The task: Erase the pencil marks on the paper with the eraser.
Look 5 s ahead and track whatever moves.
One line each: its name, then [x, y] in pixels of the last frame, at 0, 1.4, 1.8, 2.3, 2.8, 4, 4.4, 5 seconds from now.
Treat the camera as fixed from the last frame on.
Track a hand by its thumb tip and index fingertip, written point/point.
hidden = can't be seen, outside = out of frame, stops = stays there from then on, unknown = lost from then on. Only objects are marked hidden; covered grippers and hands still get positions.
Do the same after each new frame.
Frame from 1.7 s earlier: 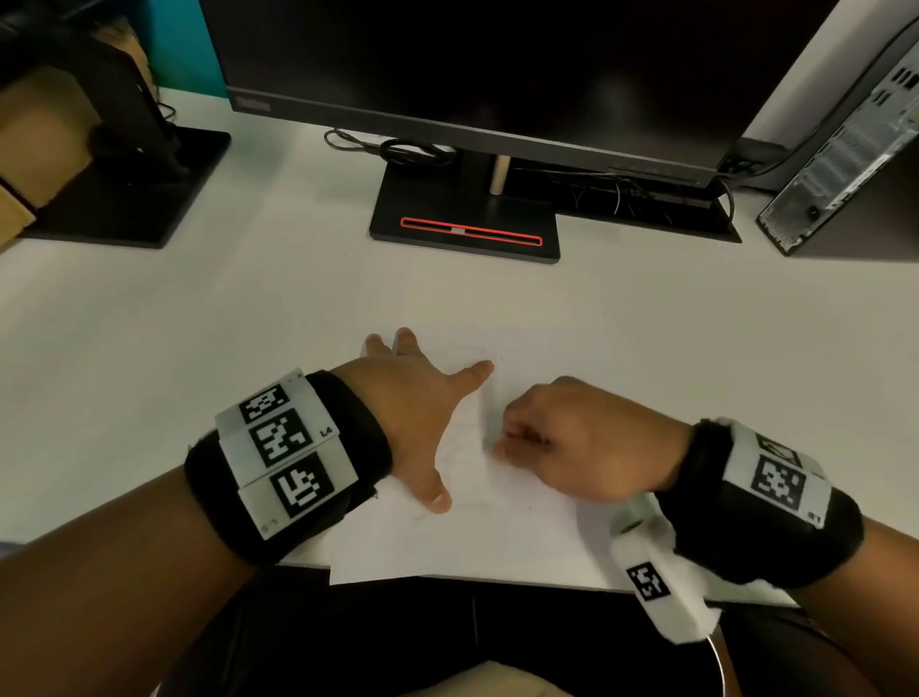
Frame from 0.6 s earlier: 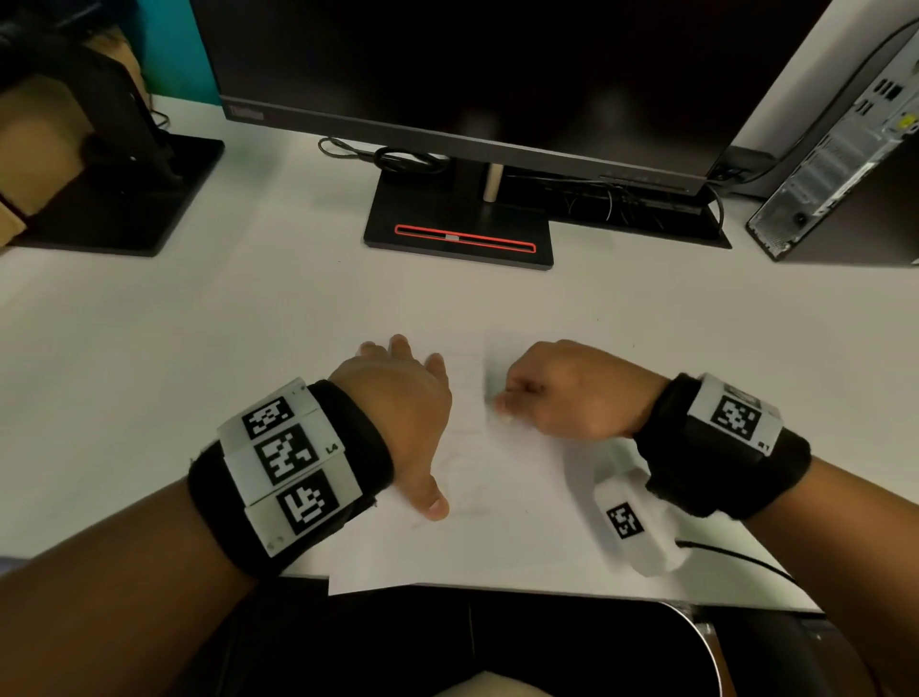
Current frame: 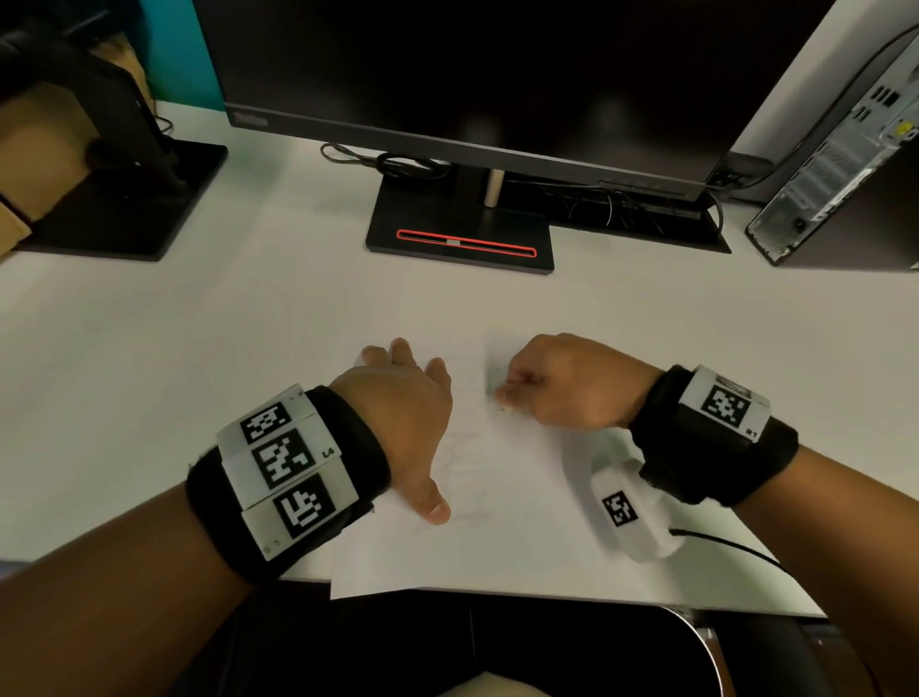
right hand: [492, 389]/[526, 413] [484, 365]/[519, 389] [483, 363]/[518, 385] [482, 350]/[519, 376] [470, 360]/[511, 381] [469, 369]/[509, 386] [465, 392]/[510, 405] [462, 416]/[512, 427]

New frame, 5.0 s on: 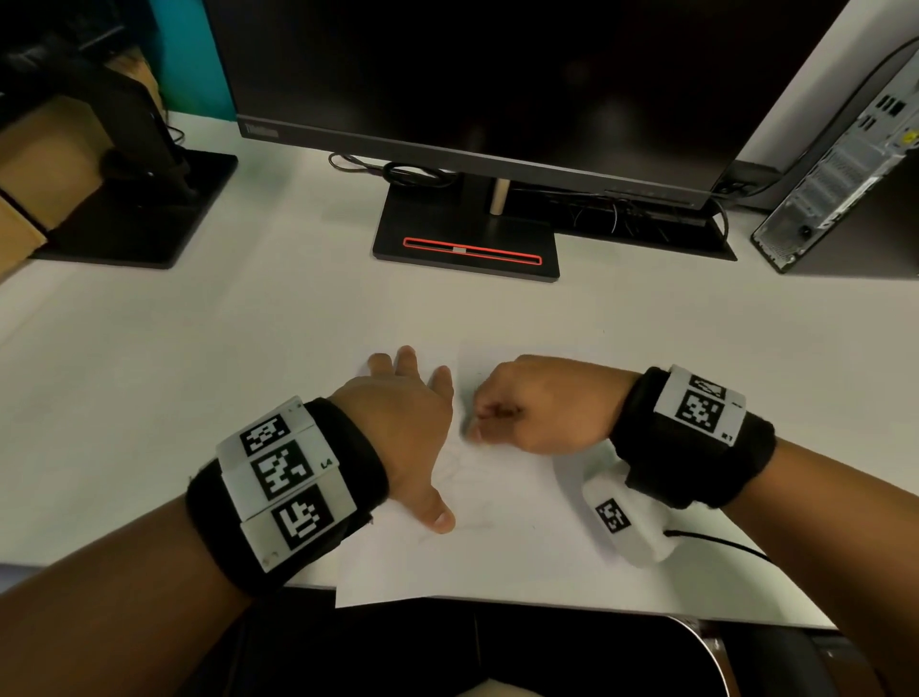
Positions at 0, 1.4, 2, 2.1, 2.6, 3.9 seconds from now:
left hand: [443, 528]/[441, 368] [444, 524]/[440, 367] [444, 525]/[438, 369] [443, 525]/[438, 369] [445, 524]/[437, 366] [422, 553]/[438, 364]
right hand: [468, 423]/[518, 434] [482, 455]/[533, 463] [484, 477]/[539, 487] [478, 509]/[530, 516] [494, 491]/[550, 498] [618, 366]/[603, 372]

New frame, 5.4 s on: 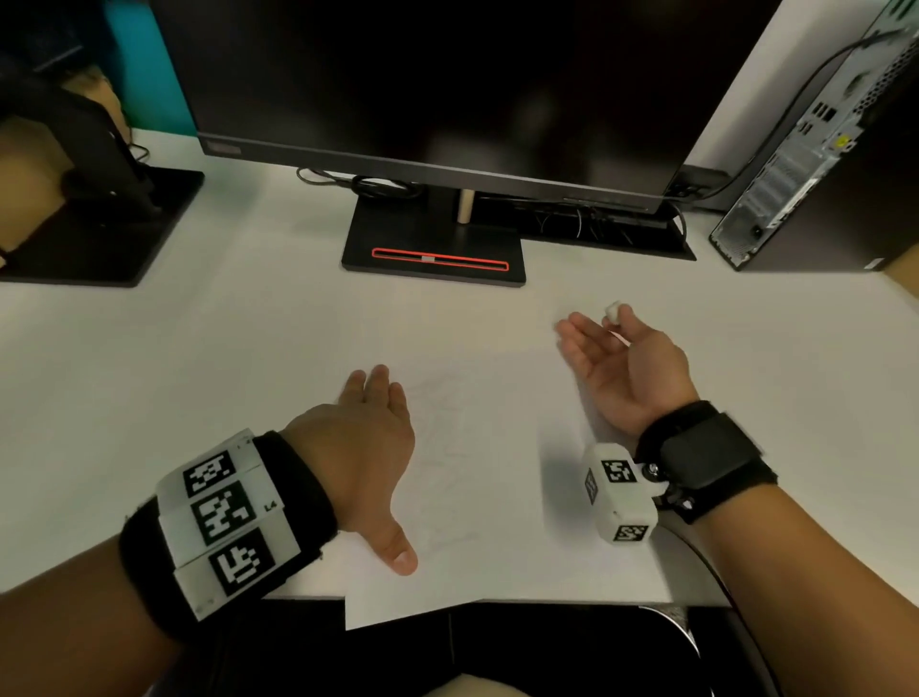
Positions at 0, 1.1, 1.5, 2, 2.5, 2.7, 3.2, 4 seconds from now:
small white eraser: [612, 313] [637, 341] [597, 330] [542, 365] [482, 403] [482, 412] [483, 433] [484, 467]
white paper sheet with pencil marks: [467, 477] [445, 484] [445, 484] [445, 484] [445, 484] [445, 484] [463, 454] [475, 444]
left hand: [410, 570]/[393, 380] [382, 583]/[386, 384] [382, 583]/[386, 383] [379, 581]/[382, 384] [382, 582]/[382, 384] [383, 581]/[383, 383] [407, 556]/[413, 379] [409, 564]/[443, 404]
right hand: [614, 312]/[604, 324] [634, 336]/[630, 357] [600, 323]/[596, 338] [525, 383]/[554, 403] [481, 400]/[493, 424] [604, 316]/[590, 326] [545, 388]/[574, 396] [481, 467]/[504, 476]

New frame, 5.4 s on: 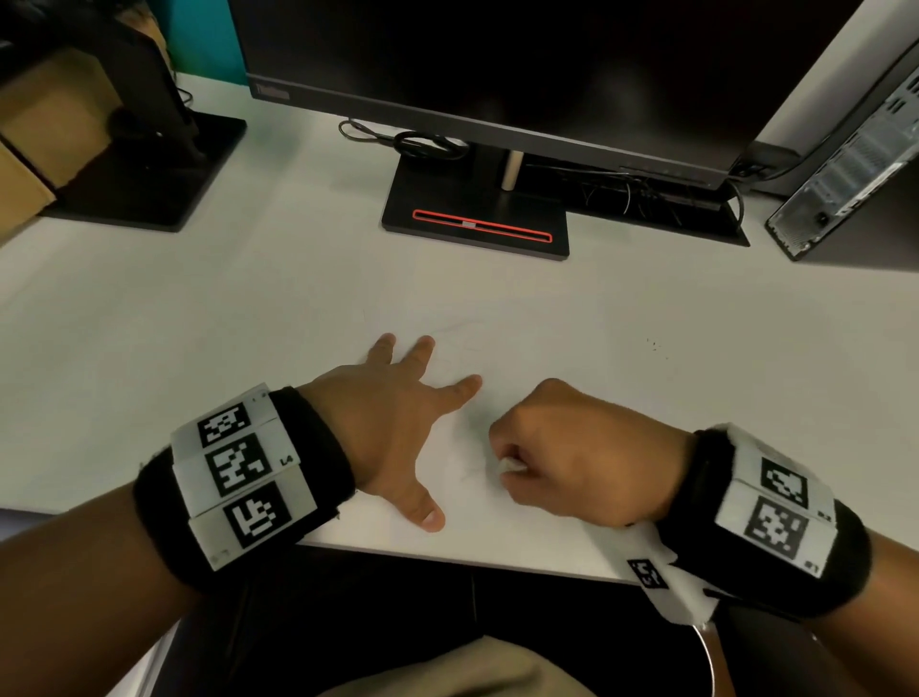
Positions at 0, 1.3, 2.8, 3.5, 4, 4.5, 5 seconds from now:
small white eraser: [508, 464] [497, 401] [490, 378] [529, 354] [519, 365] [498, 379] [490, 362]
white paper sheet with pencil marks: [511, 414] [511, 414] [511, 414] [505, 425] [501, 442] stops
left hand: [436, 529]/[479, 374] [431, 529]/[478, 379] [433, 530]/[440, 355] [426, 535]/[444, 367] [445, 461]/[431, 375] [446, 466]/[441, 365] [445, 467]/[442, 366]
right hand: [510, 464]/[545, 468] [497, 407]/[524, 407] [489, 382]/[515, 385] [522, 361]/[544, 366] [523, 367]/[548, 372] [500, 379]/[522, 384] [494, 363]/[515, 369]

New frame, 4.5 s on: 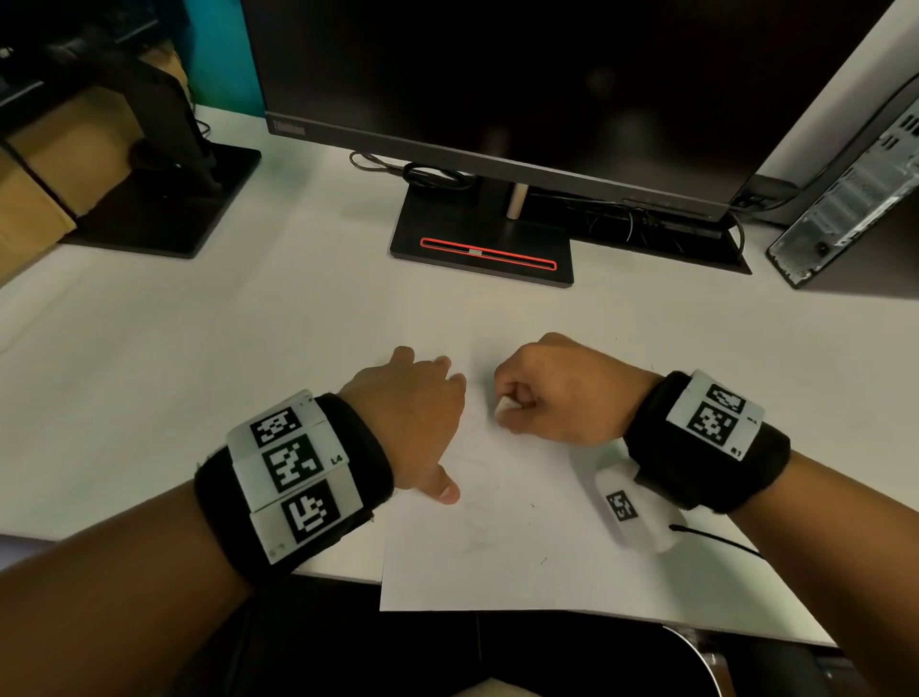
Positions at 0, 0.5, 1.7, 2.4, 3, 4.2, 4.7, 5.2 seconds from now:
small white eraser: [504, 407] [497, 390] [515, 359] [485, 383] [473, 386] [459, 385] [480, 388] [491, 395]
left hand: [453, 494]/[448, 391] [452, 496]/[449, 392] [451, 497]/[446, 391] [451, 495]/[446, 391] [450, 493]/[433, 397] [454, 494]/[438, 375] stops
right hand: [507, 406]/[528, 411] [500, 390]/[522, 397] [510, 368]/[538, 369] [482, 386]/[510, 391] [472, 387]/[501, 391] [456, 390]/[488, 391] [480, 393]/[507, 397] [489, 398]/[514, 402]

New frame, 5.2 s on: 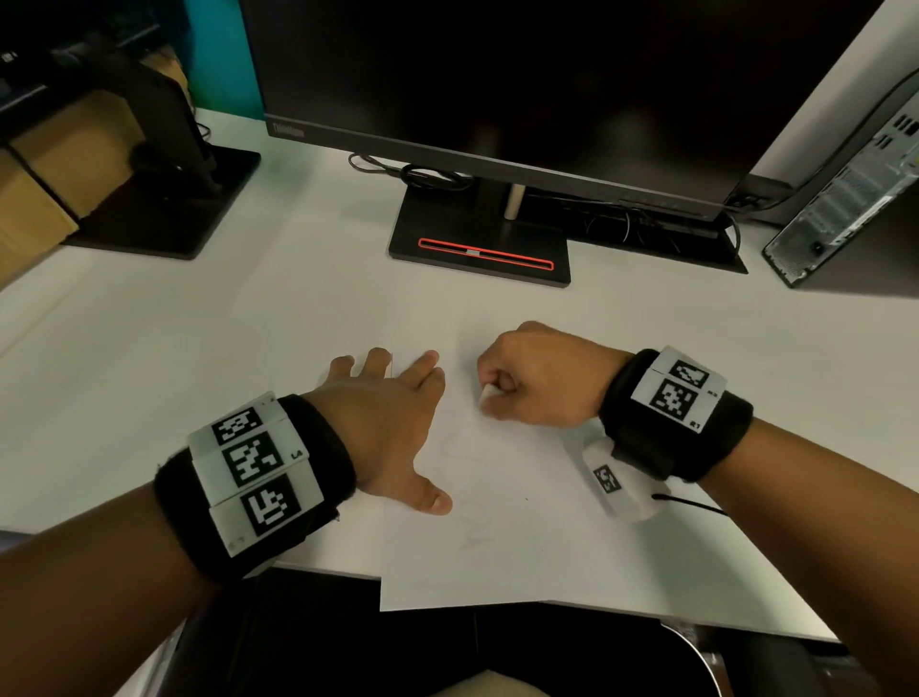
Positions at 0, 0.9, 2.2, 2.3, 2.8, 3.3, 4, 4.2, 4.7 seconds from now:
small white eraser: [488, 392] [465, 398] [448, 383] [444, 392] [476, 386] [458, 422] [466, 420] [445, 458] [491, 415]
left hand: [447, 504]/[435, 373] [436, 469]/[420, 363] [444, 466]/[420, 363] [443, 465]/[418, 359] [446, 463]/[421, 357] [446, 490]/[453, 381] [442, 508]/[454, 377] [440, 509]/[452, 381] [443, 507]/[453, 372]
right hand: [486, 396]/[511, 400] [464, 400]/[490, 404] [442, 388]/[475, 394] [441, 399]/[474, 403] [474, 391]/[503, 392] [457, 425]/[486, 426] [467, 420]/[494, 425] [450, 455]/[477, 460] [491, 417]/[523, 421]

